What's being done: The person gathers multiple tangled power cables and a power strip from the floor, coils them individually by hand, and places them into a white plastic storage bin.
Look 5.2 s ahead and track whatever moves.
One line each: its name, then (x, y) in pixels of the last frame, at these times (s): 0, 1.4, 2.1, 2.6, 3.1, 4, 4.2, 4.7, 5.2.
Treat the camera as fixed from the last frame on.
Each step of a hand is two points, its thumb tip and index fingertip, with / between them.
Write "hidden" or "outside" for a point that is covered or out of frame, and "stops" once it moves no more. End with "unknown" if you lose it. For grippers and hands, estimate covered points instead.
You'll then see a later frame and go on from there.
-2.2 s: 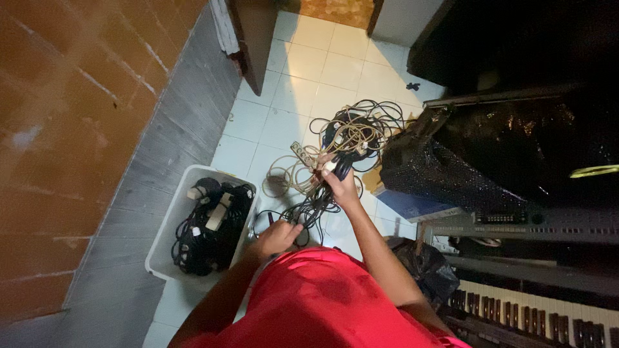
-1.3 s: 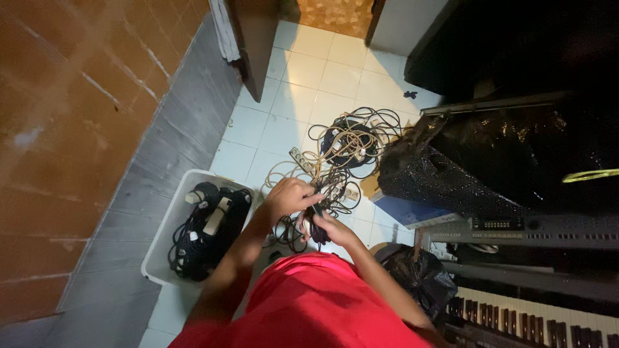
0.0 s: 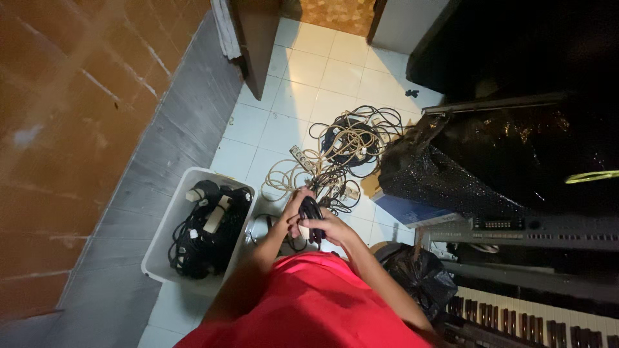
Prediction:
black extension cord with cream power strip: (310, 219) (335, 175) (313, 219) (309, 220) (315, 210) (329, 182) (324, 197) (305, 222) (319, 200)
left hand: (303, 188)/(312, 198) (307, 228)/(305, 233) (318, 208)/(299, 204) (310, 175)/(306, 186) (322, 198)/(323, 207) (312, 215)/(300, 214) (322, 220)/(309, 213) (312, 192)/(303, 191) (312, 211)/(313, 198)
right hand: (304, 224)/(292, 221) (318, 181)/(318, 174) (321, 202)/(305, 214) (305, 227)/(293, 226) (316, 221)/(300, 212) (312, 187)/(318, 186) (320, 194)/(320, 202) (312, 221)/(291, 223) (327, 211)/(301, 202)

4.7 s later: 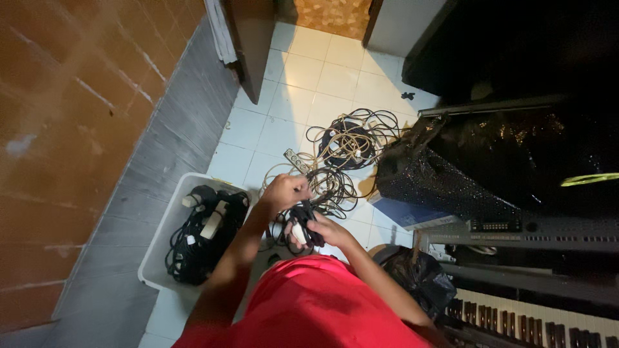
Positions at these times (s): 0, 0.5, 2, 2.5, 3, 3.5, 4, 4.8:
black extension cord with cream power strip: (304, 224) (317, 202) (318, 203) (314, 218) (308, 222) (319, 187) (333, 169) (316, 221)
left hand: (311, 195)/(301, 193) (311, 213)/(312, 200) (313, 222)/(301, 212) (300, 213)/(291, 200) (300, 181)/(298, 192) (316, 206)/(316, 203) (306, 226)/(300, 229) (315, 205)/(301, 206)
right hand: (311, 223)/(289, 226) (325, 213)/(299, 204) (311, 197)/(315, 214) (315, 200)/(303, 219) (314, 226)/(289, 228) (331, 194)/(304, 179) (322, 175)/(318, 159) (317, 203)/(303, 216)

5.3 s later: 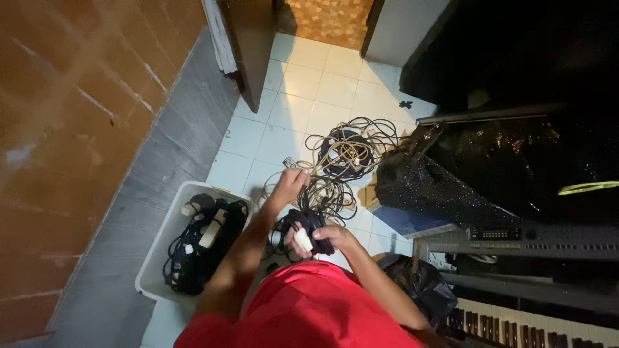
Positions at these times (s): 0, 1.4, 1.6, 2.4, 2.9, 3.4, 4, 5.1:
black extension cord with cream power strip: (309, 232) (320, 216) (316, 225) (333, 190) (343, 169) (321, 218) (314, 231) (337, 175)
left hand: (305, 171)/(306, 182) (310, 235)/(297, 219) (306, 219)/(302, 208) (309, 207)/(309, 218) (302, 229)/(295, 241) (313, 237)/(302, 234) (313, 182)/(308, 192) (295, 231)/(288, 242)
right hand: (318, 234)/(295, 234) (314, 208)/(308, 205) (317, 223)/(298, 222) (350, 197)/(313, 180) (337, 173)/(324, 159) (314, 212)/(308, 212) (316, 225)/(292, 240) (342, 175)/(319, 160)

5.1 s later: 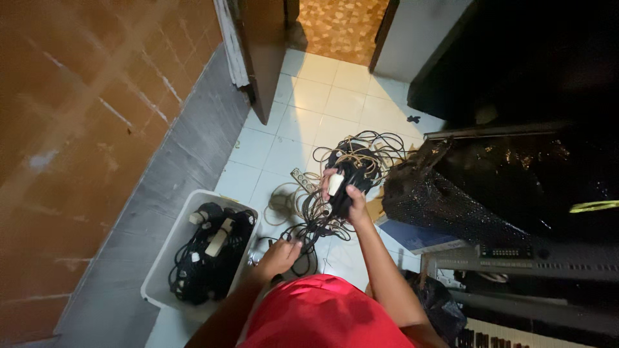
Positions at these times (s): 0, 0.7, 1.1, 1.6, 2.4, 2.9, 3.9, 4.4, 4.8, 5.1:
black extension cord with cream power strip: (343, 189) (327, 225) (316, 243) (317, 231) (340, 185) (335, 222) (319, 230) (331, 207) (323, 210) (320, 216)
left hand: (300, 243)/(293, 254) (313, 245)/(296, 242) (321, 221)/(305, 220) (320, 175)/(318, 188) (317, 241)/(307, 246) (313, 237)/(292, 226) (318, 199)/(322, 204) (323, 228)/(324, 231) (311, 202)/(321, 199) (311, 218)/(317, 227)
right hand: (348, 187)/(326, 172) (318, 218)/(308, 221) (325, 219)/(294, 239) (335, 225)/(297, 232) (346, 187)/(322, 172) (331, 213)/(323, 214) (345, 217)/(298, 231) (358, 203)/(315, 193) (329, 213)/(314, 190) (330, 205)/(316, 184)

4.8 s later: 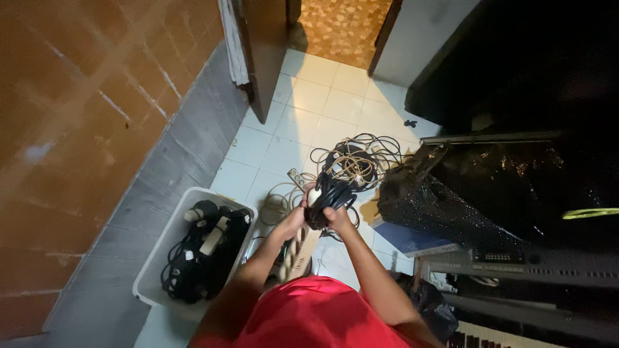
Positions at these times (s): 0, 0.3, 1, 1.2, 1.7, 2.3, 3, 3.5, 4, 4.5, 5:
black extension cord with cream power strip: (322, 209) (319, 214) (322, 218) (320, 219) (321, 209) (313, 213) (295, 226) (254, 239) (218, 260) (178, 258) (178, 262)
left hand: (311, 200)/(320, 198) (310, 216)/(315, 226) (286, 230)/(300, 231) (269, 213)/(294, 229) (263, 215)/(299, 212) (270, 212)/(306, 191) (256, 227)/(289, 215) (221, 245)/(238, 233) (196, 272)/(198, 265) (162, 269)/(164, 275) (187, 264)/(180, 269)
right hand: (329, 212)/(314, 189) (331, 203)/(317, 183) (349, 197)/(319, 192) (347, 199)/(313, 197) (356, 198)/(324, 189) (343, 204)/(310, 204) (323, 206)/(289, 227) (258, 208)/(256, 218) (209, 248)/(214, 238) (173, 256)/(173, 246) (180, 266)/(178, 267)

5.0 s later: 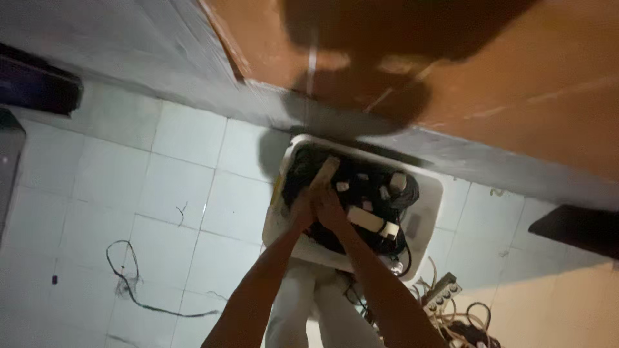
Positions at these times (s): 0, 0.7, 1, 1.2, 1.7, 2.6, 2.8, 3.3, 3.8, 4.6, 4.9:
loose thin black cable: (362, 300) (362, 300) (362, 300) (362, 300) (362, 300) (362, 300) (384, 347) outside outside outside outside
left hand: (319, 202)/(314, 189) (309, 192)/(313, 180) (309, 189)/(305, 174) (317, 203)/(315, 184) (351, 244)/(355, 236) (356, 325)/(355, 322) (351, 325)/(352, 323) (359, 345)/(353, 340) outside outside outside
right hand: (317, 194)/(315, 189) (317, 199)/(325, 180) (317, 195)/(326, 181) (317, 203)/(323, 189) (349, 243)/(361, 225) (375, 347)/(385, 345) (358, 337)/(364, 333) (357, 345)/outside outside outside outside

